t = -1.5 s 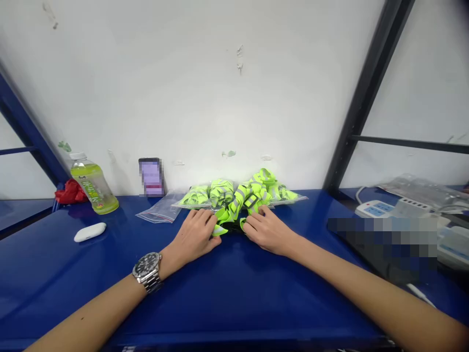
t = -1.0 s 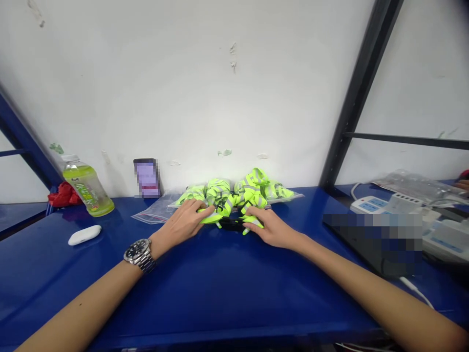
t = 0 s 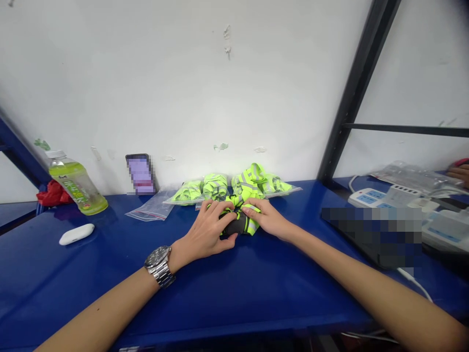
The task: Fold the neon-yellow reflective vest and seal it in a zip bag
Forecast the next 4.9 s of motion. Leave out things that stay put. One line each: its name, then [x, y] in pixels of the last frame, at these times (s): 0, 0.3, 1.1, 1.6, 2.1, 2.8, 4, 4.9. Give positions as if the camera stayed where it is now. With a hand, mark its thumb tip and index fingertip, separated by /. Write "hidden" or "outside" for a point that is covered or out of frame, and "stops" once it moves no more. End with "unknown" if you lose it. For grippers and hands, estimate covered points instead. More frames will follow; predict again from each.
neon-yellow reflective vest: [240, 207] [241, 209] [241, 206] [240, 208] [244, 203] [246, 198] [229, 177] [231, 190]
left hand: [234, 232]/[236, 220] [230, 233]/[235, 224] [226, 232]/[223, 205] [233, 237]/[235, 210] [250, 248]/[242, 252] [238, 185]/[231, 192] [229, 172]/[220, 172] [225, 195]/[225, 192]
right hand: [241, 207]/[246, 215] [239, 211]/[241, 217] [260, 198]/[261, 205] [249, 207]/[250, 211] [257, 193]/[257, 199] [257, 190]/[257, 189] [240, 161]/[238, 158] [242, 183]/[249, 178]

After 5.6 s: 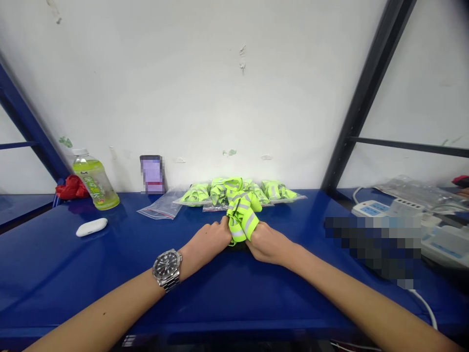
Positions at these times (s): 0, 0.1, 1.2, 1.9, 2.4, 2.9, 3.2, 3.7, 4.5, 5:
right hand: [245, 241]/[247, 246] [239, 246]/[247, 249] [237, 255]/[243, 251] [234, 269]/[230, 241] [235, 269]/[233, 230] [245, 251]/[233, 233] [246, 251]/[244, 244] [246, 250]/[245, 243] [247, 234]/[244, 227] [243, 248]/[238, 228]

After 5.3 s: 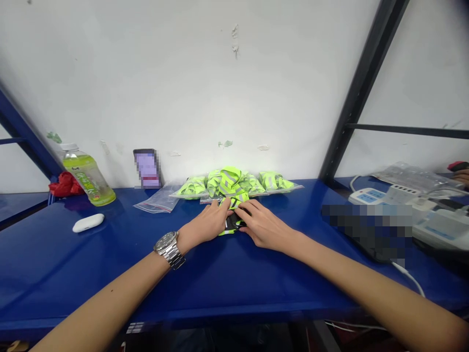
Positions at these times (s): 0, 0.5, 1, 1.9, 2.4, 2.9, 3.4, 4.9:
neon-yellow reflective vest: [232, 205] [234, 201] [234, 202] [229, 212] [228, 212] [229, 211] [231, 211] [230, 223]
left hand: [231, 213]/[230, 213] [240, 222]/[234, 220] [226, 226]/[232, 220] [220, 220]/[218, 223] [221, 213]/[225, 212] [215, 215]/[227, 209] [233, 232]/[232, 211] [223, 211]/[220, 215]
right hand: [242, 228]/[235, 216] [242, 225]/[240, 219] [241, 225]/[240, 219] [235, 209]/[237, 215] [235, 202]/[236, 204] [236, 204]/[234, 210] [235, 202]/[233, 203] [233, 214]/[242, 223]

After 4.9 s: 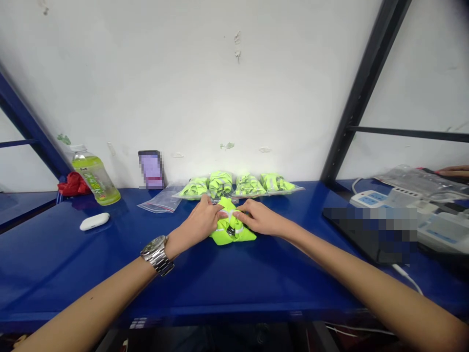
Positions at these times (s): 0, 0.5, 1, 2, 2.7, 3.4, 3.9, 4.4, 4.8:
neon-yellow reflective vest: [232, 224] [230, 223] [229, 222] [230, 223] [231, 221] [241, 215] [250, 218] [247, 221] [246, 212]
left hand: [225, 212]/[222, 216] [223, 213]/[222, 220] [226, 240]/[230, 212] [225, 212]/[229, 200] [230, 236]/[229, 209] [226, 231]/[238, 206] [240, 232]/[253, 205] [233, 235]/[247, 205] [216, 219]/[219, 194]
right hand: [234, 215]/[243, 224] [234, 233]/[234, 219] [235, 241]/[233, 218] [228, 210]/[254, 227] [231, 203]/[235, 208] [236, 214]/[231, 203] [254, 219]/[237, 209] [242, 225]/[241, 214] [249, 217]/[246, 201]

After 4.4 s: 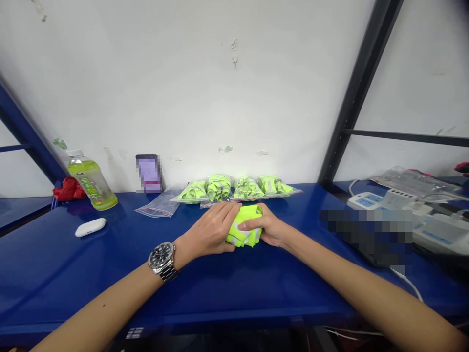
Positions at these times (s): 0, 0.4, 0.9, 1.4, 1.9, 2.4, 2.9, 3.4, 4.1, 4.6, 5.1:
neon-yellow reflective vest: [245, 225] [245, 217] [241, 218] [243, 209] [250, 207] [245, 215] [248, 216] [247, 219] [253, 216] [248, 223] [244, 228]
clear zip bag: [160, 204] [160, 204] [162, 205] [185, 180] [197, 200] [199, 215] [199, 217] [202, 231] [200, 219] [203, 220] [206, 223]
left hand: [232, 239]/[245, 209] [214, 223]/[217, 199] [153, 213]/[156, 212] [182, 188]/[178, 190] [229, 207]/[222, 211] [227, 237]/[227, 196] [232, 233]/[232, 191] [236, 235]/[239, 190] [231, 230]/[237, 198] [236, 230]/[245, 197] [241, 240]/[262, 215]
right hand: [241, 229]/[239, 218] [247, 221]/[244, 205] [244, 223]/[246, 216] [248, 212]/[247, 200] [250, 207]/[250, 194] [245, 218]/[245, 204] [248, 221]/[246, 209] [246, 227]/[246, 221] [254, 218]/[246, 205] [239, 227]/[249, 225] [238, 224]/[252, 228]

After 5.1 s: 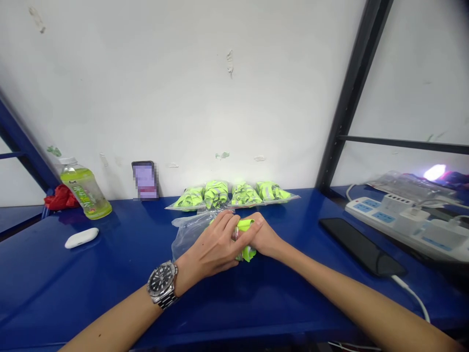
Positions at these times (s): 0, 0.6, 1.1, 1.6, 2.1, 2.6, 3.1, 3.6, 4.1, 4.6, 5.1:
neon-yellow reflective vest: [242, 238] [220, 233] [213, 229] [208, 222] [219, 221] [228, 225] [233, 217] [227, 224] [226, 227] [231, 222] [232, 225]
clear zip bag: [202, 235] [207, 233] [213, 230] [211, 224] [220, 217] [228, 221] [233, 213] [228, 219] [226, 222] [231, 217] [232, 219]
left hand: [238, 251]/[259, 224] [243, 247]/[257, 219] [249, 241]/[274, 230] [244, 235]/[255, 206] [229, 208]/[222, 201] [219, 203]/[213, 204] [222, 205]/[226, 199] [224, 193]/[215, 199] [213, 195]/[210, 192] [211, 186]/[223, 191] [216, 209]/[216, 208]
right hand: [236, 234]/[249, 238] [236, 246]/[240, 251] unknown

